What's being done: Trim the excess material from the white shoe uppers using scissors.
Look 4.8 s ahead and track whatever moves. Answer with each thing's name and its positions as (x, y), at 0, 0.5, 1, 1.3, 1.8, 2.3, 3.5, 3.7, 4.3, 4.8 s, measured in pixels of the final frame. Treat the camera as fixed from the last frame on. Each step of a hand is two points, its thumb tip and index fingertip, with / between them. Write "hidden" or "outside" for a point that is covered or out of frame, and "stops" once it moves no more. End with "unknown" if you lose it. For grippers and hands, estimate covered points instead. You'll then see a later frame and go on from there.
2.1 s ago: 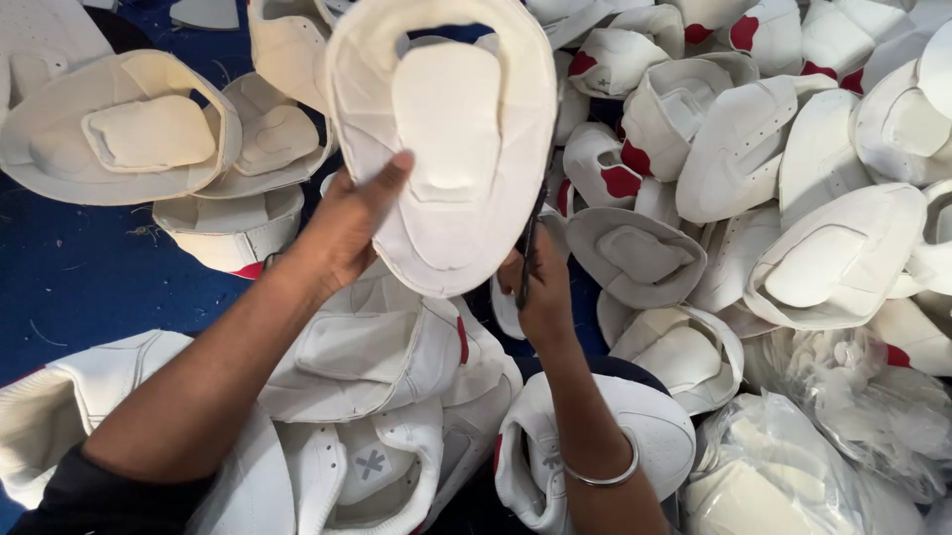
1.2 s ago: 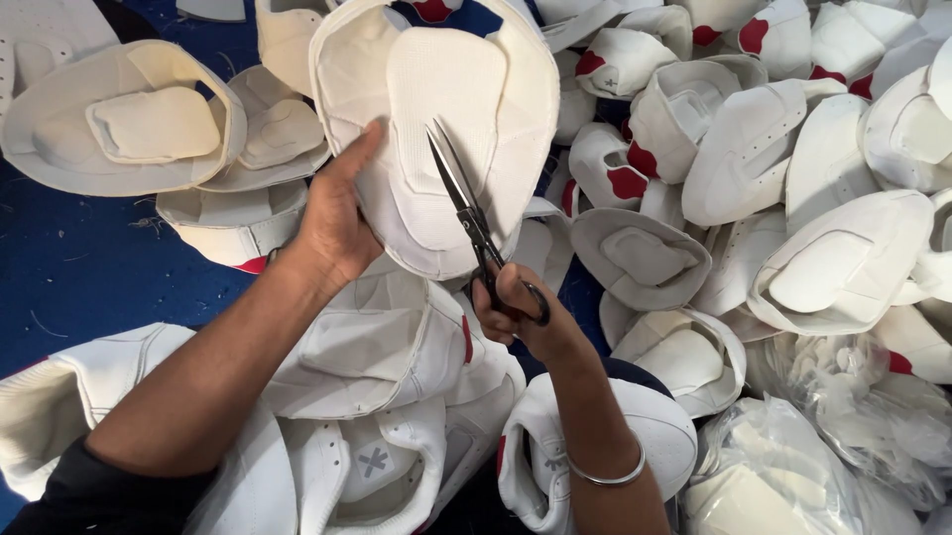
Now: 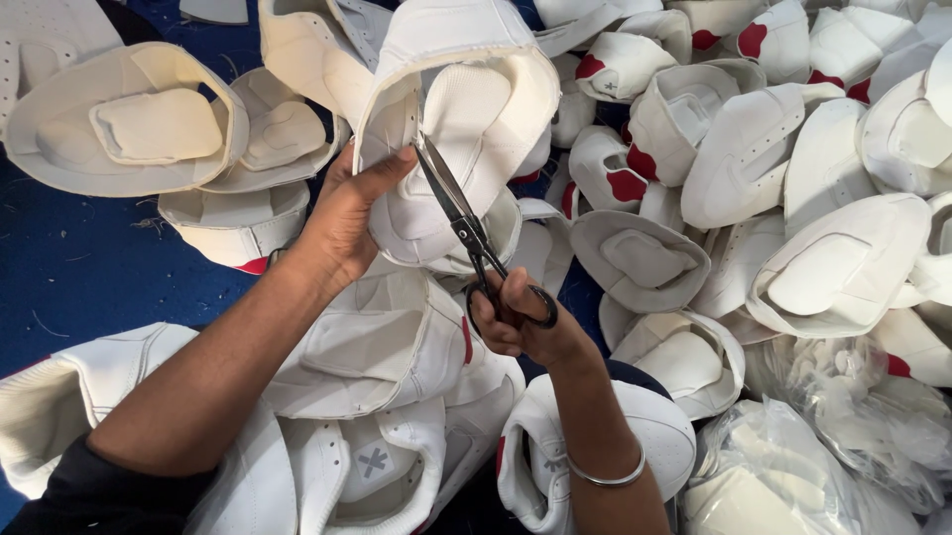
black-handled scissors: (472, 233) (492, 219) (603, 201) (627, 208) (658, 207) (769, 276) (606, 217) (606, 218) (608, 219) (527, 209)
white shoe upper: (454, 126) (438, 112) (470, 154) (482, 169) (513, 304) hidden hidden hidden hidden hidden
white shoe upper: hidden hidden hidden hidden (457, 221) (457, 221) (520, 142) (604, 280) (482, 156) (394, 96)
left hand: (410, 156)/(408, 129) (398, 149)/(390, 118) (433, 178)/(434, 171) (412, 163)/(442, 175) (326, 130)/(345, 136) (402, 179)/(388, 162) (428, 254)/(441, 246) (448, 351)/(466, 335) (434, 186)/(429, 154) (357, 138)/(364, 120)
right hand: (527, 276)/(492, 315) (530, 289)/(500, 310) (550, 242)/(527, 253) (548, 242)/(540, 216) (719, 278)/(669, 220) (814, 288)/(779, 264) (543, 250)/(535, 224) (531, 262)/(526, 228) (520, 247)/(524, 235) (508, 249)/(510, 247)

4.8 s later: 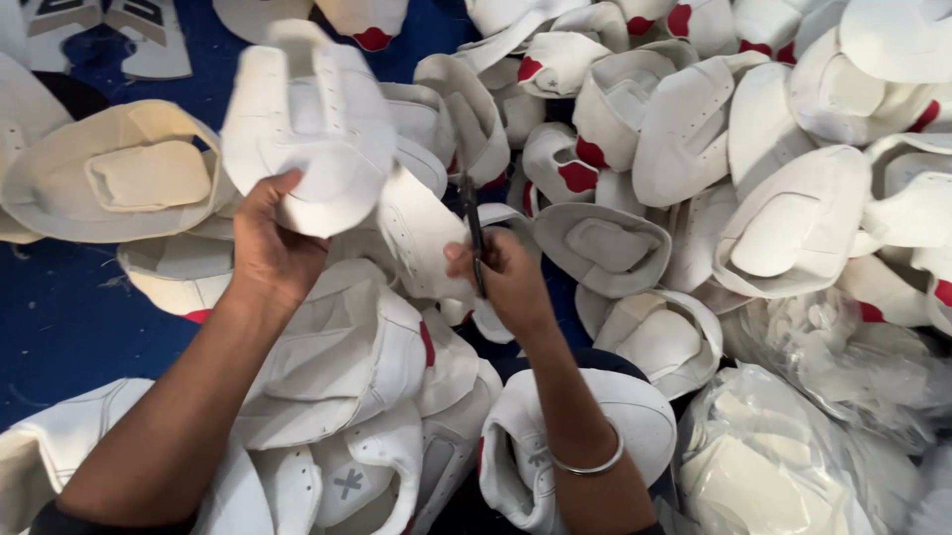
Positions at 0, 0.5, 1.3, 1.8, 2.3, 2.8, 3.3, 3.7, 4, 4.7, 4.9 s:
black-handled scissors: (472, 215) (443, 241) (442, 233) (493, 226) (492, 199) (428, 235) (416, 241) (420, 238) (428, 238) (438, 226) (466, 212)
white shoe upper: (309, 131) (275, 128) (356, 138) (397, 151) (297, 125) (278, 128) (289, 133) (296, 136) (279, 132) (301, 139) (300, 139)
left hand: (293, 175)/(304, 157) (277, 172)/(287, 151) (302, 195)/(336, 162) (346, 242)/(361, 188) (316, 217)/(316, 161) (321, 184)/(309, 143) (340, 193)/(326, 150) (341, 194)/(340, 162) (324, 181)/(310, 142) (328, 189)/(327, 154) (328, 189)/(325, 152)
right hand: (458, 257)/(465, 255) (443, 297)/(494, 265) (447, 286)/(488, 257) (514, 235)/(469, 266) (485, 234)/(471, 268) (423, 286)/(462, 283) (417, 286)/(458, 284) (418, 288)/(460, 294) (410, 299)/(472, 289) (447, 267)/(480, 276) (439, 267)/(471, 273)

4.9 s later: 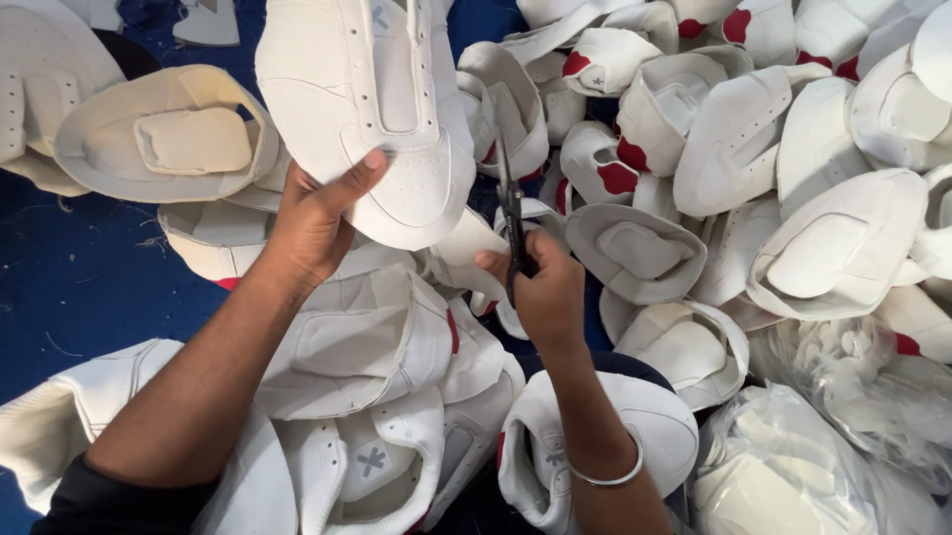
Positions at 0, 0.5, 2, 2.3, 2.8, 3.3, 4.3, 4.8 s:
black-handled scissors: (512, 201) (527, 196) (602, 196) (610, 208) (572, 211) (460, 230) (626, 222) (608, 210)
white shoe upper: (369, 107) (404, 127) (494, 181) (502, 184) (438, 105) (294, 73) (532, 185) (495, 163)
left hand: (381, 162)/(378, 125) (403, 190)/(405, 146) (421, 189)/(432, 197) (452, 271)/(453, 172) (384, 178)/(388, 168) (286, 140)/(313, 112) (427, 245)/(482, 235) (437, 212)/(433, 189)
right hand: (479, 254)/(509, 263) (487, 251)/(510, 257) (520, 259)/(525, 225) (528, 262)/(529, 246) (526, 248)/(498, 260) (453, 284)/(506, 265) (559, 251)/(537, 215) (509, 249)/(517, 215)

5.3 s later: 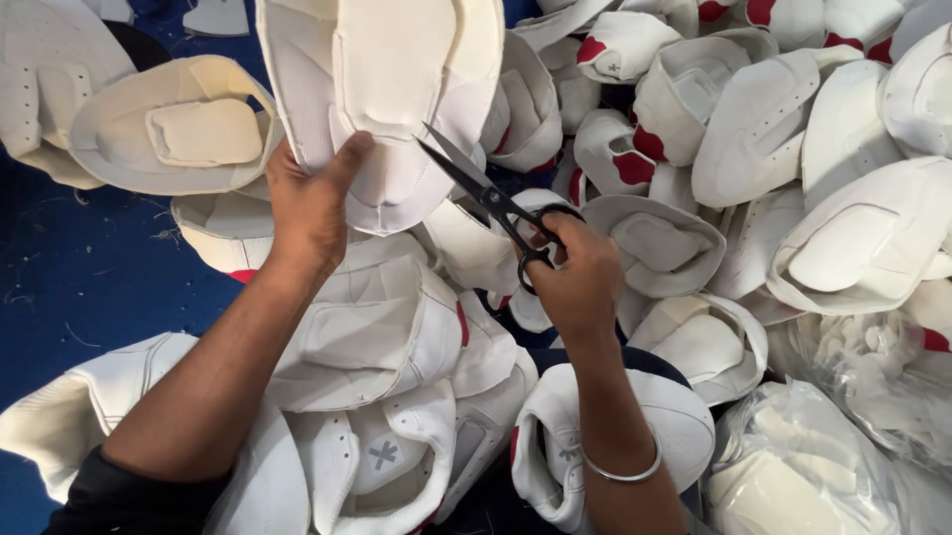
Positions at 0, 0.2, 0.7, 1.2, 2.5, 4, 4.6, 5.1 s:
black-handled scissors: (495, 201) (498, 200) (502, 197) (636, 198) (468, 220) (496, 210) (572, 187) (585, 180)
white shoe upper: (384, 89) (403, 98) (415, 103) (517, 145) (400, 100) (375, 106) (441, 132) (402, 110)
left hand: (364, 138)/(356, 119) (376, 145)/(369, 134) (384, 153)/(379, 131) (453, 205)/(455, 176) (388, 154)/(370, 122) (374, 177)/(353, 121) (385, 201)/(375, 129) (364, 185)/(353, 118)
right hand: (519, 249)/(544, 218) (532, 238)/(551, 221) (512, 240)/(540, 234) (528, 232)/(548, 196) (481, 264)/(511, 272) (471, 263)/(517, 270) (533, 232)/(566, 242) (554, 236)/(553, 246)

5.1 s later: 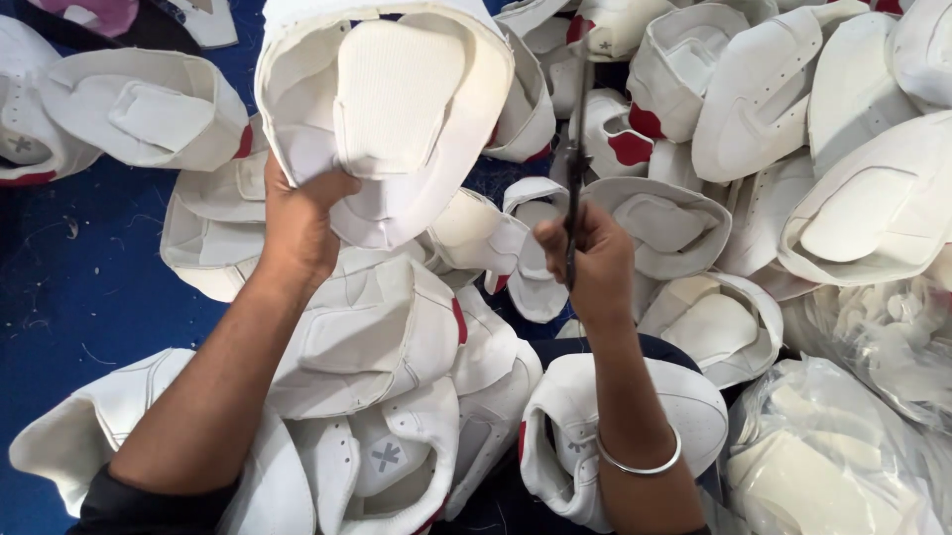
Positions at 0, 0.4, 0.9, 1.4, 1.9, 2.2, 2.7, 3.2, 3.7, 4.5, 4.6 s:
black-handled scissors: (576, 163) (636, 165) (536, 157) (800, 219) (591, 140) (608, 152) (633, 169) (517, 204) (481, 226) (457, 157) (460, 165)
white shoe upper: (384, 107) (485, 161) (435, 320) hidden hidden hidden hidden hidden hidden hidden hidden
white shoe upper: (336, 122) (336, 122) (336, 122) (336, 122) (352, 127) (466, 156) (456, 155) (350, 113) (338, 102) (314, 95) (322, 99)
left hand: (352, 185)/(335, 118) (427, 230)/(414, 162) (378, 228)/(356, 139) (386, 198)/(356, 193) (386, 227)/(380, 174) (386, 262)/(380, 163) (414, 182)/(407, 140) (311, 132)/(333, 109) (300, 128)/(330, 103) (292, 123)/(304, 94) (297, 126)/(307, 95)
right hand: (546, 224)/(548, 233) (559, 240)/(554, 208) (570, 247)/(546, 223) (840, 221)/(816, 197) (546, 208)/(521, 216) (570, 211)/(547, 208) (582, 193)/(562, 201) (572, 249)/(510, 294) (582, 245)/(498, 325) (565, 169)/(488, 248) (562, 182)/(485, 258)

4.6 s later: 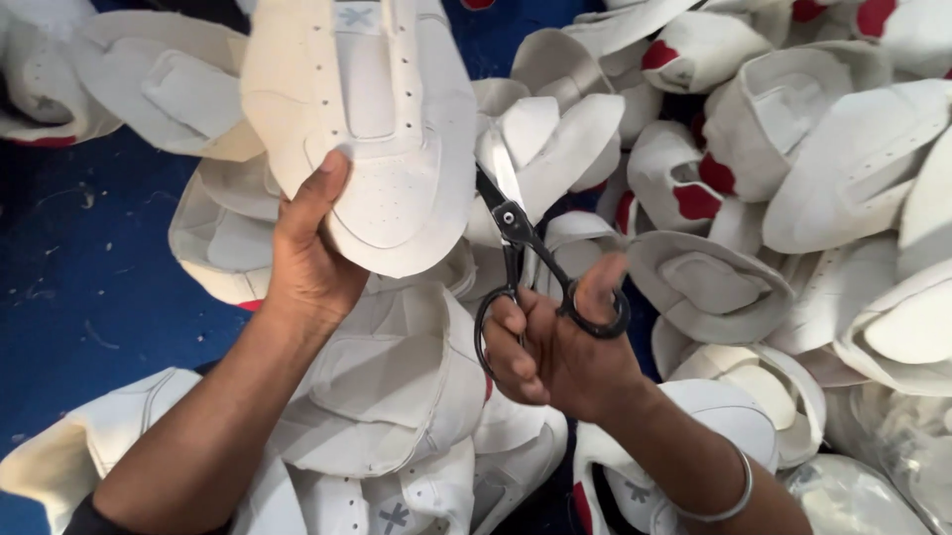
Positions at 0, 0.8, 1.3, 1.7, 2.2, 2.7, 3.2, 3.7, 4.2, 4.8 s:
black-handled scissors: (512, 221) (524, 246) (496, 261) (514, 233) (537, 279) (666, 205) (568, 223) (491, 256) (494, 255) (501, 251)
white shoe upper: (364, 122) (378, 138) (344, 122) (358, 125) (463, 183) (493, 178) (416, 144) (375, 130) (383, 129) (355, 131)
left hand: (335, 162)/(348, 115) (360, 185)/(382, 128) (305, 152)/(344, 118) (319, 158)/(357, 120) (393, 212)/(432, 182) (460, 252)/(461, 199) (425, 215)/(426, 165) (398, 197)/(393, 150) (410, 204)/(404, 158) (372, 178)/(368, 134)
right hand: (625, 259)/(525, 332) (584, 295)/(522, 339) (485, 353)/(533, 318) (486, 315)/(555, 281) (523, 293)/(536, 295) (570, 259)/(582, 245) (541, 278)/(552, 279) (492, 321)/(537, 307) (495, 316)/(540, 309) (494, 322)/(555, 316)

